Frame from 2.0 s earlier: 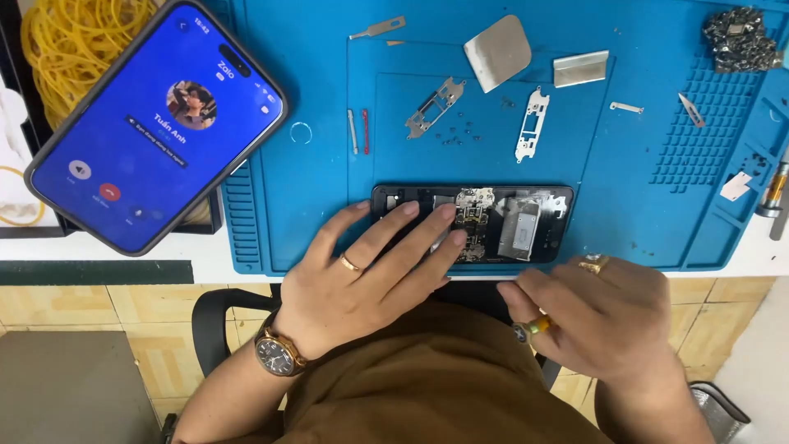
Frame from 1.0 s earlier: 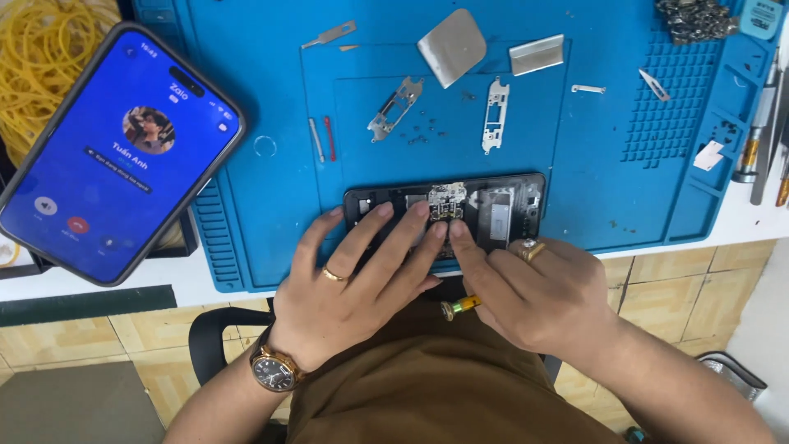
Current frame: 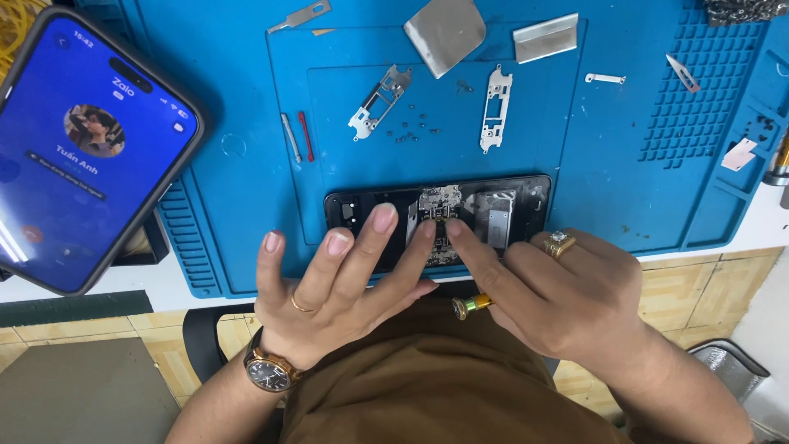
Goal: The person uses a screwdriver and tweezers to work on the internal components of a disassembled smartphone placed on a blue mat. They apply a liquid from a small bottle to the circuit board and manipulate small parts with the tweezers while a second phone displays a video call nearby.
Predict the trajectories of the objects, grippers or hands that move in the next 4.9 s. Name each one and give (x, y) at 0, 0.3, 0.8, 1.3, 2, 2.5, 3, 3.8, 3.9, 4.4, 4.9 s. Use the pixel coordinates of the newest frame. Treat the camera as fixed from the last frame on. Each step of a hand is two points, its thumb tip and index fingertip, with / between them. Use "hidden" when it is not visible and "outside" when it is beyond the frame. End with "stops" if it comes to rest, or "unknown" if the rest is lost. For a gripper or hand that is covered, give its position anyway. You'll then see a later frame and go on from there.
yellow precision screwdriver: (478, 302) (460, 304) (456, 301) (453, 309) (458, 297) (470, 319) (555, 363) (469, 266) (463, 262) (439, 228) (441, 218)
left hand: (442, 285)/(428, 225) (450, 287)/(427, 225) (435, 283)/(426, 230) (431, 286)/(422, 232) (430, 280)/(424, 225) (434, 288)/(429, 235) (417, 280)/(413, 250) (385, 274)/(384, 246) (383, 274)/(381, 247) (374, 271)/(374, 243) (372, 271)/(372, 241)
right hand: (520, 258)/(455, 230) (480, 251)/(446, 229) (469, 281)/(441, 231) (474, 285)/(442, 237) (470, 283)/(442, 234) (506, 265)/(447, 242) (563, 297)/(512, 273) (445, 244)/(431, 221) (441, 242)/(425, 223) (441, 226)/(415, 212) (439, 222)/(414, 210)

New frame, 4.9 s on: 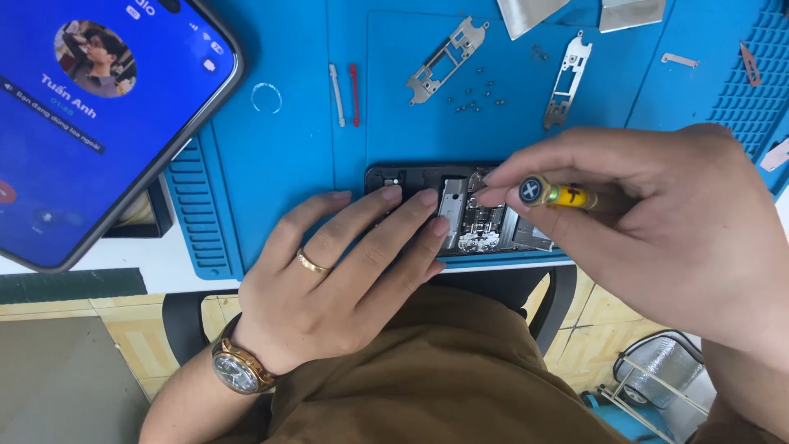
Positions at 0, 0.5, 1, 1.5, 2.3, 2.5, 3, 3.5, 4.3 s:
yellow precision screwdriver: (565, 195) outside outside outside outside outside outside hidden hidden
left hand: (441, 253)/(444, 219) (460, 261)/(466, 226) (459, 271)/(464, 238) (465, 267)/(470, 236) (472, 269)/(479, 243) (480, 270)/(485, 246) (473, 263)/(477, 236) (468, 258)/(468, 224) (447, 258)/(449, 224)
right hand: (521, 201)/(491, 187) outside outside outside outside outside outside outside (517, 279)/(565, 215)

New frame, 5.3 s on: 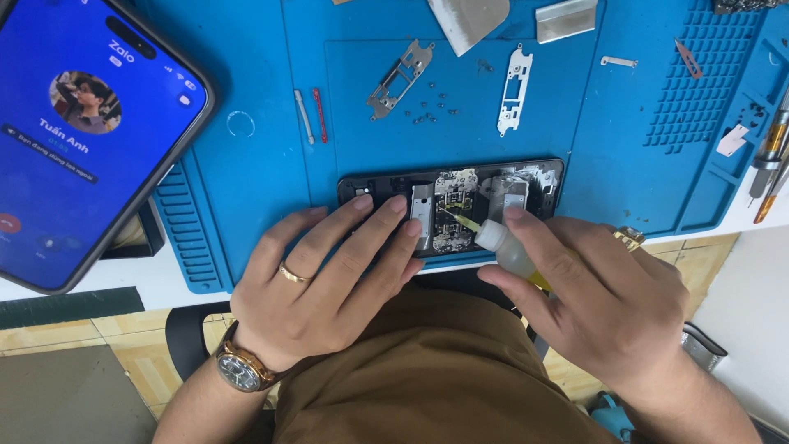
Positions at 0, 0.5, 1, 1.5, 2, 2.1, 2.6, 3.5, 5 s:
small needle-tip bottle with yellow label: (514, 253) (541, 248) (551, 262) (546, 272) (516, 273) (517, 277) (511, 277) (511, 253) hidden
left hand: (420, 257)/(417, 224) (424, 257)/(421, 221) (426, 255)/(422, 220) (428, 258)/(424, 222) (421, 256)/(422, 226) (421, 256)/(421, 225) (411, 263)/(411, 233) (415, 255)/(415, 226) (481, 323)/(491, 243)
right hand: (482, 278)/(516, 216) (507, 273)/(548, 216) (517, 284)/(550, 229) (516, 289)/(546, 241) (488, 290)/(515, 241) (489, 294)/(516, 243) (482, 296)/(511, 245) (483, 280)/(512, 223) outside

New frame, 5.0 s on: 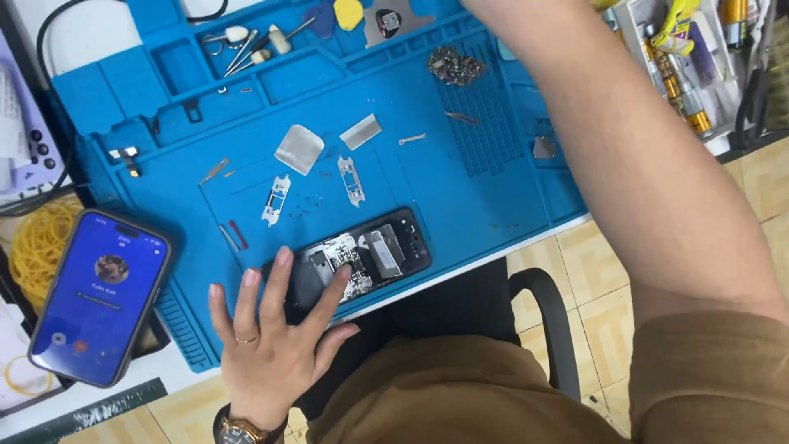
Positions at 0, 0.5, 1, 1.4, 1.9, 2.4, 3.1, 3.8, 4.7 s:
metal tweezers with orange taped end: (623, 160) (623, 160) (623, 160) (640, 148) (667, 129) (508, 301) (449, 303) (441, 303) (452, 299)
left hand: (362, 330)/(344, 271) (369, 311)/(345, 264) (394, 334)/(377, 275) (414, 330)/(392, 269) (409, 326)/(382, 263) (376, 317)/(351, 269) (360, 306)/(334, 258) (378, 297)/(343, 253) (379, 297)/(341, 251)

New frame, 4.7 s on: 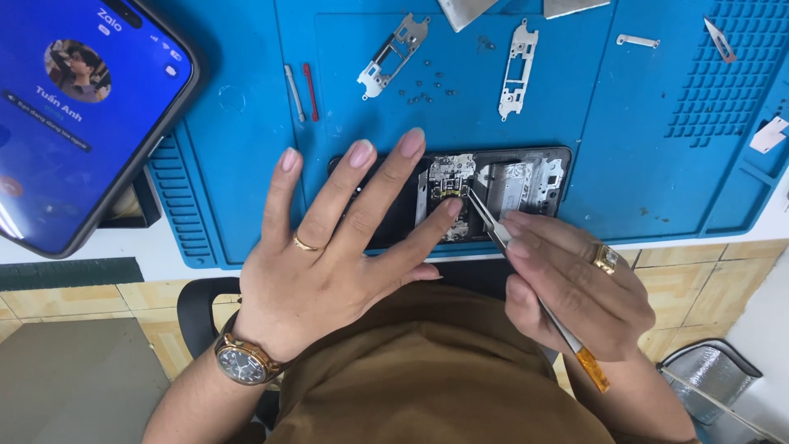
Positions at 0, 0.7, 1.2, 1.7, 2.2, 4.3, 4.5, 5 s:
metal tweezers with orange taped end: (533, 286) (528, 282) (529, 303) (527, 333) (528, 341) (540, 322) (540, 328) (552, 324)
left hand: (458, 260)/(460, 194) (461, 257)/(462, 193) (443, 263)/(456, 216) (456, 314)/(461, 267) (463, 329)/(457, 270) (100, 392)/outside (160, 374)/outside (449, 291)/(444, 234)
right hand: (516, 277)/(516, 249) (512, 274)/(512, 250) (514, 290)/(505, 265) (507, 316)/(497, 305) (507, 325)/(498, 317) (513, 302)/(507, 276) (510, 302)/(504, 277) (516, 291)/(506, 266)

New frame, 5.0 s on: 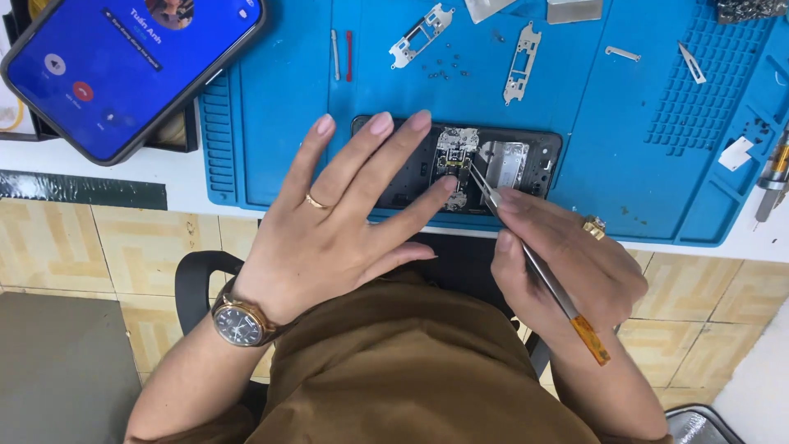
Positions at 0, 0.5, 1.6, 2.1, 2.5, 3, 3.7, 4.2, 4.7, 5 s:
metal tweezers with orange taped end: (536, 261) (536, 253) (526, 248) (532, 248) (517, 257) (492, 250) (526, 237) (499, 234) (480, 237) (474, 243)
left hand: (448, 243)/(451, 178) (446, 234)/(451, 161) (448, 225)/(458, 158) (446, 225)/(456, 160) (444, 226)/(457, 160) (450, 224)/(461, 157) (457, 226)/(462, 153) (458, 224)/(463, 148) (456, 225)/(462, 149) (454, 228)/(462, 157)
right hand: (508, 226)/(502, 208) (501, 213)/(495, 199) (496, 216)/(496, 202) (499, 207)/(496, 195) (490, 207)/(483, 200) (473, 221)/(474, 206) (496, 207)/(496, 193) (479, 213)/(483, 195) (467, 219)/(471, 205) (468, 220)/(463, 212)

